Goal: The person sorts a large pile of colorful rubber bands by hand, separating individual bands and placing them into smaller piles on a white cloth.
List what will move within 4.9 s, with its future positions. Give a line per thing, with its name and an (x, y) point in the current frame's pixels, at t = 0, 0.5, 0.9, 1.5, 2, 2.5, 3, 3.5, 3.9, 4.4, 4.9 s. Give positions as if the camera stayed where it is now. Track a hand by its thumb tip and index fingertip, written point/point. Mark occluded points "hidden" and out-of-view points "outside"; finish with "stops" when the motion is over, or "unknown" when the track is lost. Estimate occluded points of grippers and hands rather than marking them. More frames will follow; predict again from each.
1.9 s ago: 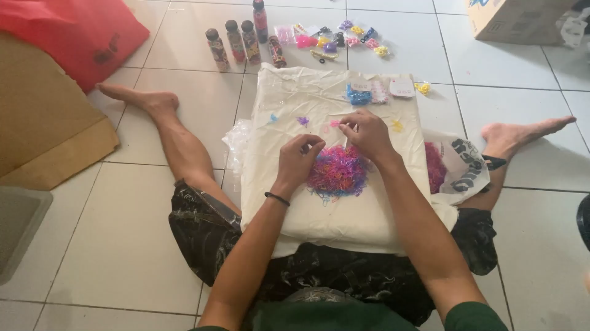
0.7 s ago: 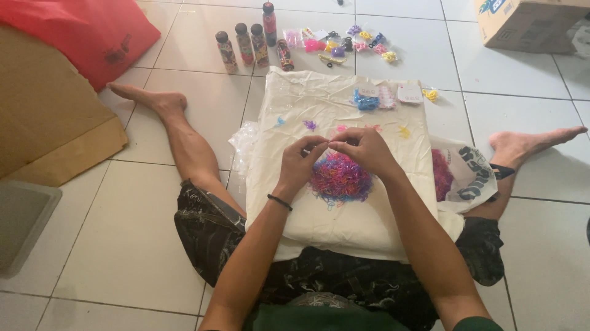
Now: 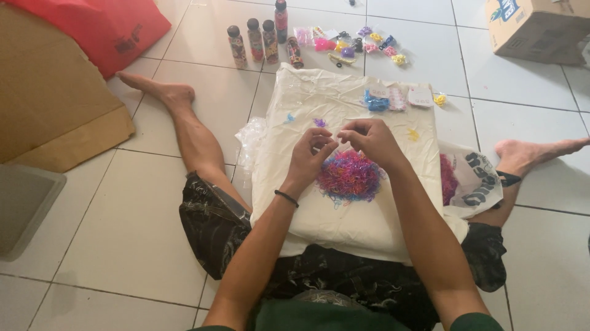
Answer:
pink rubber band: (337, 137) (332, 119) hidden hidden hidden hidden hidden hidden hidden hidden hidden
red rubber band: hidden hidden (335, 140) (336, 139) (346, 136) (346, 134) (372, 123) (390, 123) hidden hidden hidden
blue rubber band: hidden hidden hidden (334, 140) (333, 140) (336, 142) (333, 142) (292, 115) hidden hidden hidden
left hand: (337, 144)/(330, 135) (332, 140)/(327, 133) (334, 141)/(327, 135) (335, 142)/(328, 137) (332, 142)/(328, 138) (335, 146)/(334, 143) (333, 144)/(332, 143) (287, 116)/(288, 117) (280, 121)/(283, 114) (322, 156)/(328, 149) (325, 165)/(331, 153)
right hand: (340, 135)/(340, 139) (333, 118)/(330, 115) (339, 144)/(336, 138) (340, 142)/(339, 139) (349, 138)/(348, 135) (348, 135)/(348, 131) (372, 122)/(372, 119) (391, 122)/(388, 119) stops

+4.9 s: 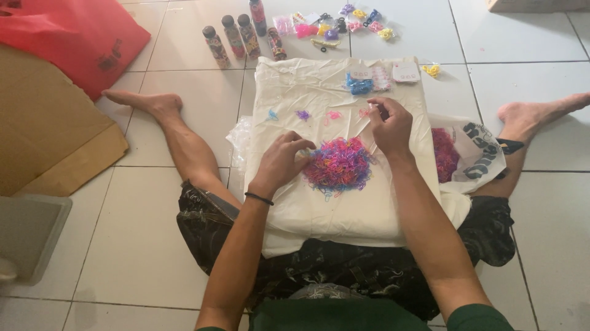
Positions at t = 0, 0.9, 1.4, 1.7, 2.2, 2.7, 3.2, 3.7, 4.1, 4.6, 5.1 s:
blue rubber band: hidden hidden (322, 149) (322, 149) (323, 145) (322, 149) (324, 150) (270, 118) (274, 115) hidden hidden
left hand: (309, 160)/(314, 147) (318, 152)/(317, 149) (320, 152)/(319, 149) (321, 153)/(320, 148) (322, 155)/(320, 147) (326, 159)/(321, 137) (322, 153)/(323, 148) (265, 118)/(264, 117) (269, 116)/(267, 109) (258, 121)/(262, 108) (271, 129)/(276, 115)
right hand: (373, 107)/(368, 103) (345, 129)/(344, 120) (327, 152)/(325, 148) (327, 152)/(326, 149) (331, 144)/(330, 144) (326, 152)/(325, 149) (327, 153)/(323, 155) (339, 133)/(331, 131) (339, 131)/(332, 127) (345, 129)/(338, 123) (350, 124)/(343, 120)

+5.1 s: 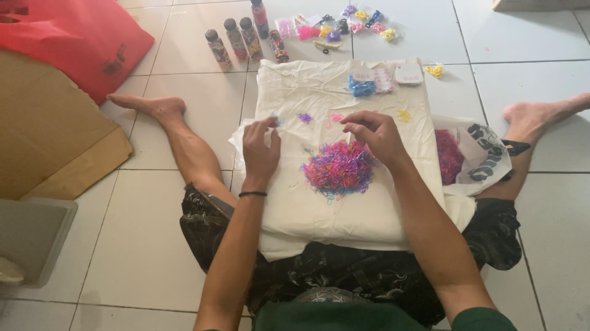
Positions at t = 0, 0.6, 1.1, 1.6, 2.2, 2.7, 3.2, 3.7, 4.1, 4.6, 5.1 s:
yellow rubber band: hidden hidden hidden hidden (338, 140) (400, 107) (400, 116) hidden hidden hidden hidden
red rubber band: hidden hidden hidden hidden hidden hidden hidden (337, 140) (345, 130) (366, 113) hidden
left hand: (272, 131)/(277, 117) (312, 161)/(314, 152) (317, 158)/(320, 153) (334, 146)/(333, 139) stops
right hand: (351, 126)/(344, 122) (351, 125)/(345, 122) (351, 126)/(345, 123) (340, 146)/(340, 137) (342, 137)/(342, 136) (402, 103)/(402, 104) (408, 104)/(404, 104) (342, 142)/(342, 136) (350, 127)/(350, 130) (370, 112)/(368, 113) (371, 111)/(371, 107)

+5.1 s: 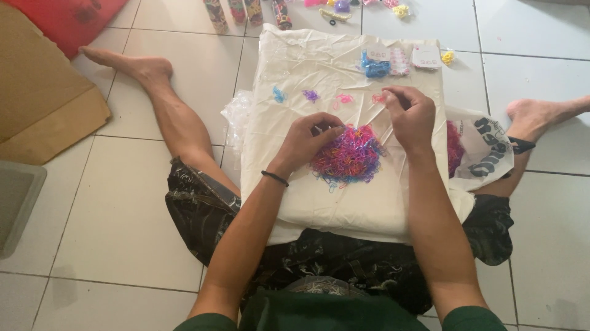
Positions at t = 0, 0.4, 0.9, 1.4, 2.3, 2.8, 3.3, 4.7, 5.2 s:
left hand: (340, 133)/(341, 127) (340, 132)/(339, 125) (340, 132)/(338, 125) (338, 129)/(337, 123) (339, 132)/(339, 127) (332, 123)/(332, 119) (337, 127)/(336, 122) stops
right hand: (387, 96)/(387, 92) (350, 130)/(350, 122) (351, 129)/(351, 124) (351, 134)/(352, 135) (339, 101)/(340, 100) (351, 113)/(348, 112) (340, 122)/(340, 117) (339, 98)/(338, 94) (344, 127)/(346, 119)

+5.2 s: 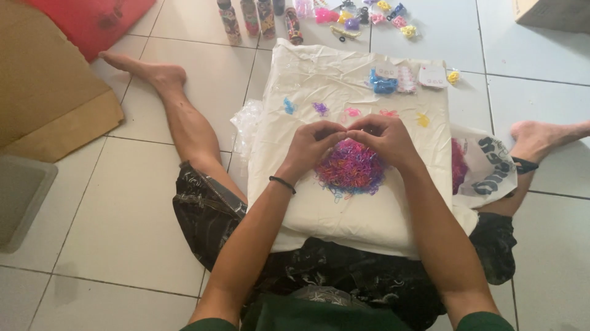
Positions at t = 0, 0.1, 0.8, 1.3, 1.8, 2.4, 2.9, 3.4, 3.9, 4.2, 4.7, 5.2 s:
pink rubber band: (348, 133) (347, 134) (350, 134) (332, 98) hidden hidden hidden hidden hidden hidden hidden hidden
yellow rubber band: hidden hidden hidden hidden (348, 134) (420, 114) hidden hidden hidden hidden hidden hidden
red rubber band: hidden hidden hidden hidden hidden hidden hidden (347, 136) (360, 121) (375, 112) (387, 114) hidden
right hand: (350, 137)/(351, 129) (349, 137)/(351, 130) (354, 133)/(353, 131) (335, 99)/(333, 96) (352, 135)/(353, 132) (423, 110)/(423, 113) (399, 114)/(400, 115) (350, 143)/(351, 133) (362, 123)/(363, 120) (375, 114)/(376, 112) (401, 109)/(396, 107) (351, 141)/(352, 130)

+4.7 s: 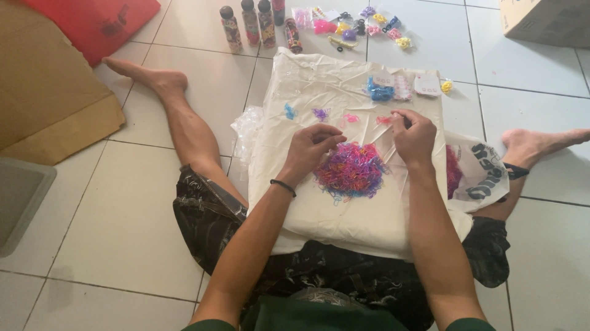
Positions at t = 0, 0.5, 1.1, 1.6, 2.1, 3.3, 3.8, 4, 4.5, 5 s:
blue rubber band: hidden hidden hidden (334, 145) (339, 136) (343, 137) (287, 111) (292, 112) hidden hidden
left hand: (343, 140)/(341, 134) (341, 140)/(340, 129) (335, 134)/(340, 121) (335, 130)/(343, 114) (335, 130)/(339, 115) (345, 139)/(342, 133) (284, 115)/(286, 106) (285, 112)/(284, 105) (335, 146)/(342, 144) (330, 144)/(341, 141)
right hand: (398, 115)/(393, 114) (350, 145)/(351, 134) (349, 139)/(350, 133) (339, 145)/(340, 139) (347, 140)/(347, 135) (347, 140)/(348, 136) (362, 129)/(363, 126) (377, 122)/(376, 120) (375, 125)/(375, 124) (365, 141)/(362, 136)

